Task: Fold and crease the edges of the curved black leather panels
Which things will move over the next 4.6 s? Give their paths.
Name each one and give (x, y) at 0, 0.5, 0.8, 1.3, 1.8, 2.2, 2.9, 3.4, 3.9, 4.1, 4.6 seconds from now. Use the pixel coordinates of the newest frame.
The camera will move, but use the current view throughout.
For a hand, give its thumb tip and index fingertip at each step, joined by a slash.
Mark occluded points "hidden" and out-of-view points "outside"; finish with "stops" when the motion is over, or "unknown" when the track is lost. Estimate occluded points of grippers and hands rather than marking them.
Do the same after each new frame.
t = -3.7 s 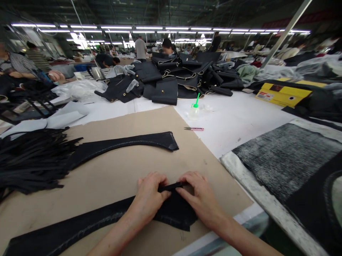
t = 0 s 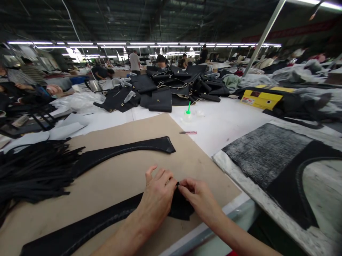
curved black leather panel: (110, 216) (110, 217) (111, 216) (112, 217) (114, 216) (114, 215) (121, 216) stops
left hand: (172, 183)/(177, 188) (173, 183)/(177, 190) (174, 185)/(177, 190) (169, 182)/(174, 184) (173, 182)/(179, 178) (177, 183)/(180, 187) (179, 204)/(186, 195) (181, 210)/(188, 198) (178, 212)/(187, 195) (179, 212)/(188, 195) (183, 211)/(190, 197)
right hand: (180, 187)/(181, 195) (181, 187)/(179, 195) (181, 188)/(180, 197) (180, 189)/(182, 195) (183, 190)/(186, 195) (183, 190)/(186, 197) (187, 191)/(190, 197) (194, 190)/(185, 186) (192, 188)/(187, 191) (191, 186)/(186, 191) (191, 190)/(191, 194)

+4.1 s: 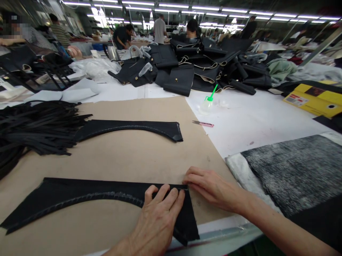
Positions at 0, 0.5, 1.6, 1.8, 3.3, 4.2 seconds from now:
curved black leather panel: (110, 189) (110, 189) (111, 189) (110, 190) (109, 190) (120, 190)
left hand: (171, 206)/(185, 192) (175, 207)/(187, 195) (176, 204)/(186, 191) (176, 204)/(186, 191) (175, 207)/(186, 193) (182, 188)/(187, 191)
right hand: (192, 184)/(184, 188) (190, 187)/(190, 192) (187, 182)/(187, 186) (188, 180)/(186, 186) (198, 191)/(186, 190) (200, 189)/(188, 187)

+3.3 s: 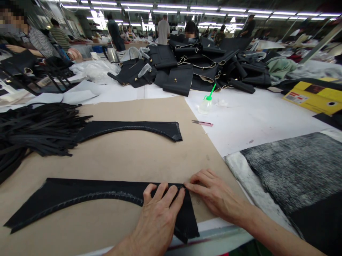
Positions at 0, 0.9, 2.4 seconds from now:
curved black leather panel: (110, 189) (120, 189) (82, 193)
left hand: (174, 205)/(186, 191) (181, 187)/(186, 189) (166, 186)/(173, 180)
right hand: (197, 189)/(185, 189) (199, 187)/(187, 186) (185, 168)/(180, 159)

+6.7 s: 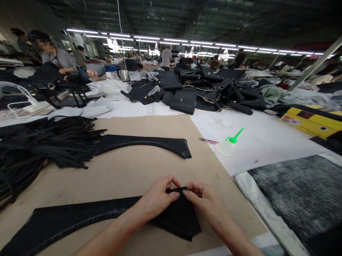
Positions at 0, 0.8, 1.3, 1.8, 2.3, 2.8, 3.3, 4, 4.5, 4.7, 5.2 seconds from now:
curved black leather panel: (110, 209) (110, 207) (112, 207) (112, 208) (112, 208) (112, 211) (115, 216) (119, 214) (121, 214) stops
left hand: (176, 196)/(179, 188) (178, 190)/(183, 192) (179, 191)/(183, 194) (179, 193)/(184, 196) (177, 190)/(181, 196) (182, 197)/(187, 199) (182, 192)/(184, 198) (171, 228)/(184, 219) (178, 213)/(189, 205) stops
right hand: (182, 193)/(183, 197) (183, 196)/(184, 198) (185, 196)/(187, 201) (184, 197)/(188, 203) (184, 200)/(188, 205) (184, 203)/(187, 208) (184, 208)/(187, 213) (201, 209)/(197, 204) (194, 209)/(189, 205) stops

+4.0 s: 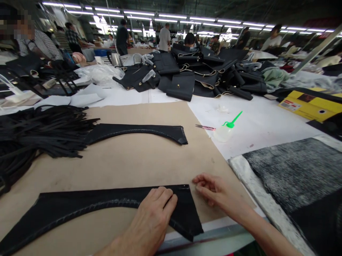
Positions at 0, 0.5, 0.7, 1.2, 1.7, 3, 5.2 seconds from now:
curved black leather panel: (115, 198) (119, 197) (120, 197) (123, 196) (125, 195) (121, 197) (109, 203)
left hand: (166, 207)/(178, 200) (173, 194)/(184, 187) (172, 195)/(184, 189) (173, 195)/(185, 189) (172, 195)/(185, 186) (171, 200)/(182, 189) (114, 217)/(118, 187)
right hand: (195, 191)/(192, 186) (189, 190)/(184, 187) (191, 190)/(185, 187) (191, 189)/(186, 188) (195, 188)/(185, 189) (206, 198)/(188, 186) unknown

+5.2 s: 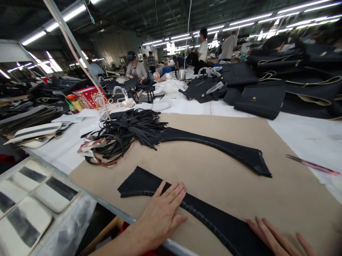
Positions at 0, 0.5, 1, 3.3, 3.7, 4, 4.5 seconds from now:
curved black leather panel: (192, 205) (170, 191) (190, 160) (224, 145) stops
left hand: (181, 217)/(187, 191) (140, 175)/(141, 165) (154, 148)/(155, 144) unknown

